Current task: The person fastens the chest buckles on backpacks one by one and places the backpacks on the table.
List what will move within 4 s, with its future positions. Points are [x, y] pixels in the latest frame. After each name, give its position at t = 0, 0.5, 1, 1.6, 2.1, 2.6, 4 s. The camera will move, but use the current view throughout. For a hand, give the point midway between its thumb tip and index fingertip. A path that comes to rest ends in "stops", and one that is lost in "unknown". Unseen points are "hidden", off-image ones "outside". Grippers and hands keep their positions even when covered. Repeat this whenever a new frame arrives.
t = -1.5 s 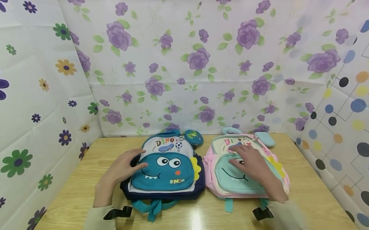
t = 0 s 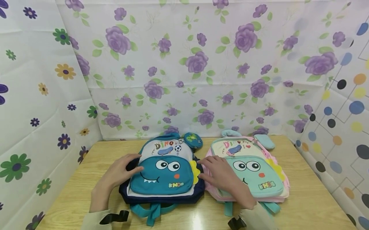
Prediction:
left hand: [142, 160] [141, 161] [139, 162] [138, 163] [138, 161] [136, 158] [130, 144]
right hand: [196, 167] [192, 170] [191, 171] [190, 173] [190, 174] stops

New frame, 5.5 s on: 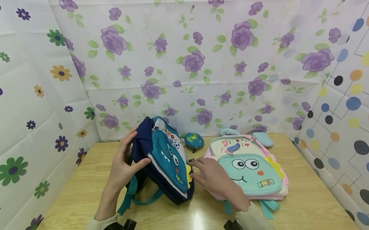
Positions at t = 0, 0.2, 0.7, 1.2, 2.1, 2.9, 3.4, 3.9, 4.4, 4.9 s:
navy and teal dinosaur backpack: [161, 161] [162, 161] [165, 161] [166, 159] [167, 159] [170, 159] [173, 159] [176, 159] [179, 159] [182, 159]
left hand: [142, 146] [144, 145] [151, 147] [157, 150] [167, 154] [172, 155] [177, 157] [181, 160] [187, 163] [190, 167]
right hand: [186, 168] [182, 168] [175, 172] [175, 171] [174, 172] [182, 164] [190, 156] [194, 153] [196, 150] [197, 149]

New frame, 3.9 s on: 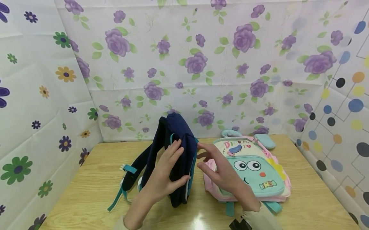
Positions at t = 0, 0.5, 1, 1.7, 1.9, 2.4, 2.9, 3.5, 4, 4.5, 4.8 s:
navy and teal dinosaur backpack: [178, 160] [181, 160] [185, 159] [189, 159] [189, 159] [190, 159] [190, 158] [191, 159] stops
left hand: [184, 160] [189, 164] [193, 167] [197, 170] [198, 171] [194, 170] [179, 161] [159, 151] [158, 153] [159, 159] [161, 164]
right hand: [196, 154] [198, 151] [200, 150] [205, 146] [206, 146] [206, 147] [207, 146] [207, 146] [210, 145] [213, 143] [215, 142]

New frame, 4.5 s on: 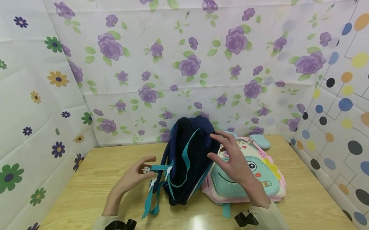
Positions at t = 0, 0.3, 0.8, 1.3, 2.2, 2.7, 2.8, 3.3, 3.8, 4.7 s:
navy and teal dinosaur backpack: [188, 161] [188, 161] [189, 161] [189, 162] [184, 166] [176, 170] [173, 171] [165, 173] stops
left hand: [154, 162] [157, 167] [163, 168] [164, 168] [156, 168] [151, 167] [150, 166] [145, 167] stops
right hand: [207, 144] [209, 144] [210, 144] [210, 144] [204, 153] [200, 165] [198, 167] [189, 182] [189, 187] [192, 180]

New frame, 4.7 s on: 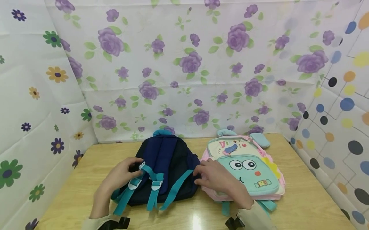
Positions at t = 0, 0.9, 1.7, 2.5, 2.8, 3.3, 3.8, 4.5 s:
left hand: [143, 164] [143, 164] [141, 164] [138, 164] [138, 164] [137, 164] stops
right hand: [192, 178] [169, 170] [153, 168] [148, 176] [148, 177] [154, 177] [157, 174] [164, 170]

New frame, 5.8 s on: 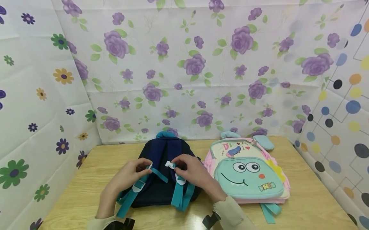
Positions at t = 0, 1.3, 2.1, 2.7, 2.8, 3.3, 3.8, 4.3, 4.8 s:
left hand: [152, 166] [160, 168] [164, 170] stops
right hand: [172, 164] [171, 168] [170, 169] [169, 169] [169, 169] [169, 169] [169, 169] [172, 168] [181, 166]

